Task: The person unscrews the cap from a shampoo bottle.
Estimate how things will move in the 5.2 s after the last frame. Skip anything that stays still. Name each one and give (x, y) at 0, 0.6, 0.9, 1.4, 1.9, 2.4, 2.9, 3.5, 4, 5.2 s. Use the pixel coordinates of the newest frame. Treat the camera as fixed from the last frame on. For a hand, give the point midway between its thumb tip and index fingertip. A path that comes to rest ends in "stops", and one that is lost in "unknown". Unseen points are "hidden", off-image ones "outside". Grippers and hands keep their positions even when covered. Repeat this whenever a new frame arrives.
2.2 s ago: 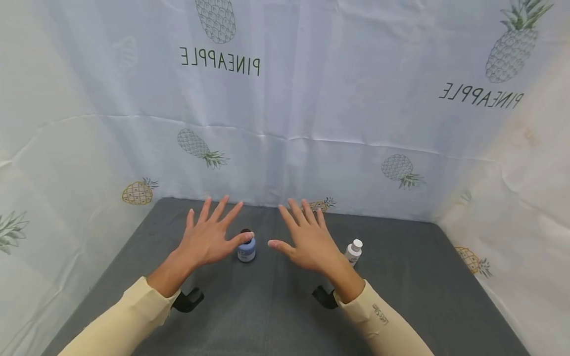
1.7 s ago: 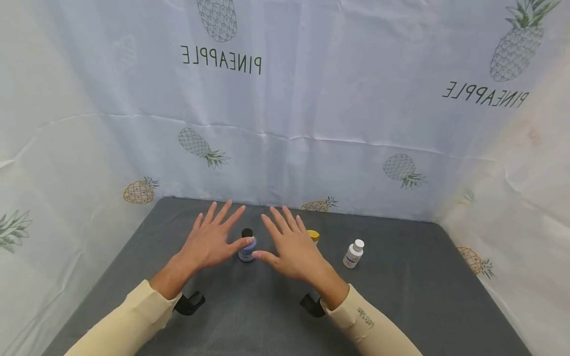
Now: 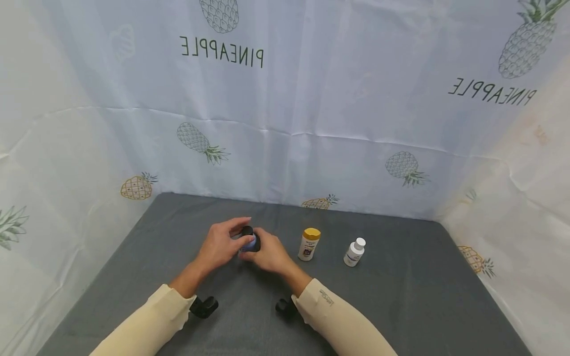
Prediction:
light blue shampoo bottle: (250, 245) (250, 244) (252, 240) (252, 236) (257, 238) (263, 245) (265, 249) (265, 251) (265, 249) (264, 241)
black bottle cap: (247, 231) (246, 231) (245, 226) (243, 221) (249, 227) (253, 236) (254, 241) (253, 244) (253, 240) (253, 231)
left hand: (250, 231) (251, 232) (249, 227) (247, 221) (249, 228) (255, 239) (257, 247) (259, 250) (259, 245) (257, 232)
right hand: (242, 244) (240, 244) (242, 240) (241, 235) (245, 241) (249, 248) (250, 253) (250, 257) (250, 251) (250, 243)

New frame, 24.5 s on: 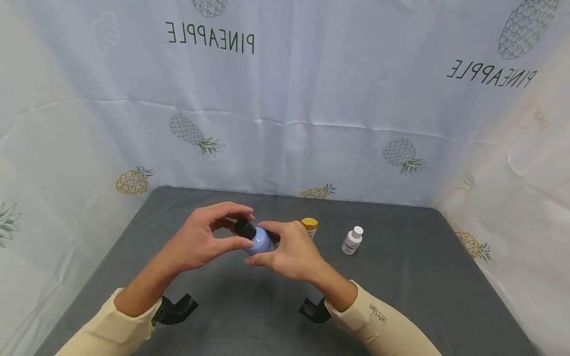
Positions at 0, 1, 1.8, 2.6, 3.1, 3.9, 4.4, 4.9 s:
light blue shampoo bottle: (260, 241) (259, 240) (258, 239) (258, 238) (255, 235) (248, 233) (244, 228) (239, 229)
black bottle cap: (245, 228) (243, 225) (232, 225) (226, 213) (219, 216) (216, 222) stops
left hand: (249, 233) (249, 233) (235, 236) (229, 216) (224, 218) (219, 224) (215, 224) (215, 226)
right hand: (247, 250) (246, 249) (248, 247) (248, 245) (245, 243) (238, 238) (234, 232) (230, 232)

